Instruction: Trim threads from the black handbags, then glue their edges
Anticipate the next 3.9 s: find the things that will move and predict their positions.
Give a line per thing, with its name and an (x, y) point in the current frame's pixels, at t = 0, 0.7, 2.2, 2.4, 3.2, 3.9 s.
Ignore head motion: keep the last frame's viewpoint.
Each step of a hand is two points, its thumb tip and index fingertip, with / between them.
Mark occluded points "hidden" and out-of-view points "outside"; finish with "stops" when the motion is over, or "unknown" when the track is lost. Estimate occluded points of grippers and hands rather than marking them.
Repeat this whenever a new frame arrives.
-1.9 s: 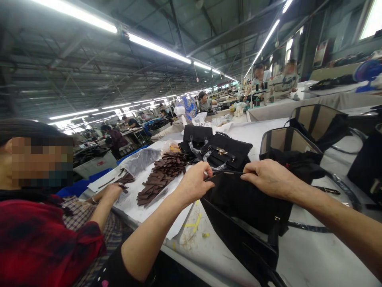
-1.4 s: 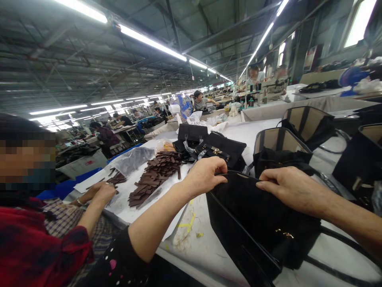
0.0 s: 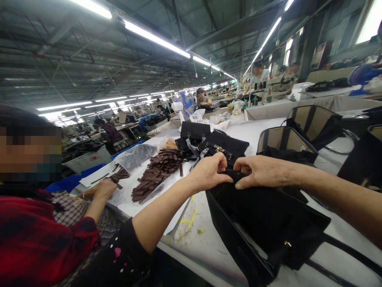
black handbag with loose lining: (261, 227) (259, 225) (267, 208) (260, 212) (220, 243) (221, 249)
left hand: (232, 182)/(225, 171) (220, 182)/(217, 179) (188, 233)/(190, 196) (188, 232)/(184, 209) (190, 217)/(192, 209) (190, 214)/(193, 206)
right hand: (239, 183)/(240, 178) (234, 177)/(237, 179) unknown

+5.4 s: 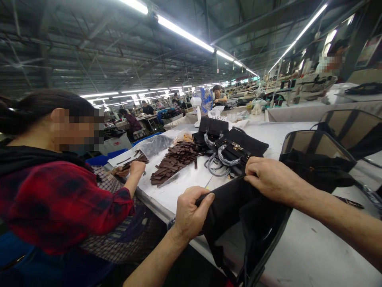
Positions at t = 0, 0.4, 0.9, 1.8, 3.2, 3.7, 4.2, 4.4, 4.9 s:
black handbag with loose lining: (246, 227) (242, 228) (240, 226) (242, 218) (250, 205) (249, 207) (249, 208) (251, 208) (250, 204)
left hand: (210, 195)/(211, 199) (234, 185)/(229, 190) (239, 189)/(247, 182) (213, 173)/(212, 176) (241, 164)/(238, 167) (242, 162)/(237, 164) (242, 161)/(237, 163) (242, 161)/(236, 163) (230, 165)/(231, 164)
right hand: (248, 176)/(254, 184) (248, 177)/(254, 183) (255, 180)/(257, 185) (263, 168)/(263, 170) (278, 184)/(278, 185) (275, 178)/(277, 181) (265, 171)/(268, 176) (257, 169)/(264, 174) (253, 169)/(261, 172)

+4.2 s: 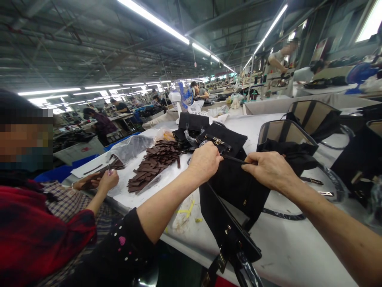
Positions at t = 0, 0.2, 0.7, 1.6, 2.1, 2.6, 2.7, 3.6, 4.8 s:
black handbag with loose lining: (233, 204) (234, 204) (233, 200) (232, 202) (235, 215) (236, 214) (235, 214) (239, 215) (234, 215)
left hand: (222, 157)/(218, 160) (222, 156)/(217, 159) (211, 162)/(212, 161) (209, 159)/(208, 161) (209, 174)/(213, 170) (210, 173)/(214, 171) (210, 172)/(213, 170) (214, 169)/(212, 171) (211, 173)/(209, 170)
right hand: (245, 165)/(248, 169) (238, 164)/(244, 167) (233, 163)/(241, 165) (219, 160)/(220, 160) (237, 166)/(239, 168) (224, 163)/(227, 166) (226, 162)/(228, 167) (229, 160)/(230, 162) (218, 163)/(219, 165)

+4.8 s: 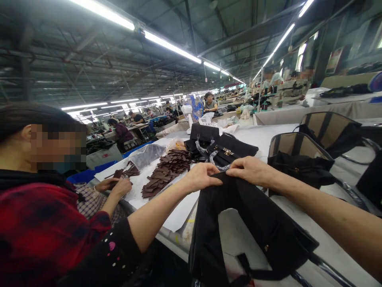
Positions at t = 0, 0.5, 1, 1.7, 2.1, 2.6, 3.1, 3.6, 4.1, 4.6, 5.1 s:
black handbag with loose lining: (245, 227) (248, 227) (250, 228) (252, 228) (248, 229) (250, 232) (251, 231) (249, 228) (255, 229) (248, 224) (251, 221)
left hand: (222, 184)/(220, 180) (232, 177)/(229, 178) (230, 180)/(228, 179) (230, 181)/(228, 181) (232, 182)/(230, 179) (235, 178)/(229, 180) (231, 188)/(233, 183) (229, 180)/(228, 174) (223, 187)/(228, 189) (219, 180)/(221, 180) (221, 178)/(222, 177)
right hand: (229, 174)/(230, 176) (236, 176)/(241, 181) (238, 178)/(238, 180) (234, 179)/(236, 182) (235, 180)/(237, 179) (241, 185)/(240, 182) (240, 185)/(241, 183) (239, 180)/(242, 178) (245, 192)/(249, 193) (239, 181)/(242, 183) (241, 176)/(236, 174)

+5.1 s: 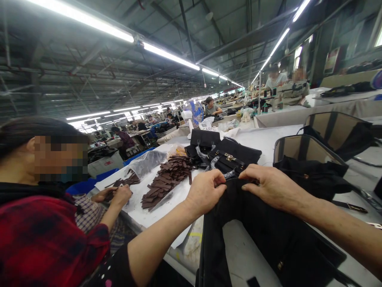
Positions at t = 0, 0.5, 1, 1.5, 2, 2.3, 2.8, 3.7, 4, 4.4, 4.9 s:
black handbag with loose lining: (260, 238) (263, 238) (263, 239) (263, 239) (263, 242) (261, 243) (263, 240) (263, 241) (263, 242) (260, 241) (255, 244)
left hand: (223, 187)/(225, 186) (227, 187)/(229, 186) (227, 185)/(229, 183) (233, 183)/(232, 184) (235, 190)/(231, 193) (233, 193)/(232, 196) (238, 187)/(235, 188) (234, 183)/(231, 185) (233, 182)/(231, 185) (233, 184)/(228, 179) (228, 189)/(224, 186)
right hand: (245, 185)/(240, 182) (250, 183)/(252, 186) (252, 186)/(253, 193) (249, 185)/(252, 192) (251, 190)/(254, 198) (252, 193)/(254, 200) (253, 183)/(254, 186) (253, 182)/(252, 184) (251, 182)/(251, 180) (242, 182)/(238, 183) (240, 180)/(239, 183)

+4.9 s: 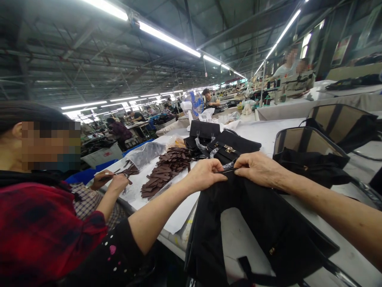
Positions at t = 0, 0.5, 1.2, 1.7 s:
left hand: (226, 179)/(222, 177) (230, 175)/(226, 178) (242, 169)/(238, 173) (242, 168)/(238, 170)
right hand: (238, 171)/(237, 174) (233, 171)/(232, 176) (247, 171)/(259, 182) (246, 171)/(256, 175)

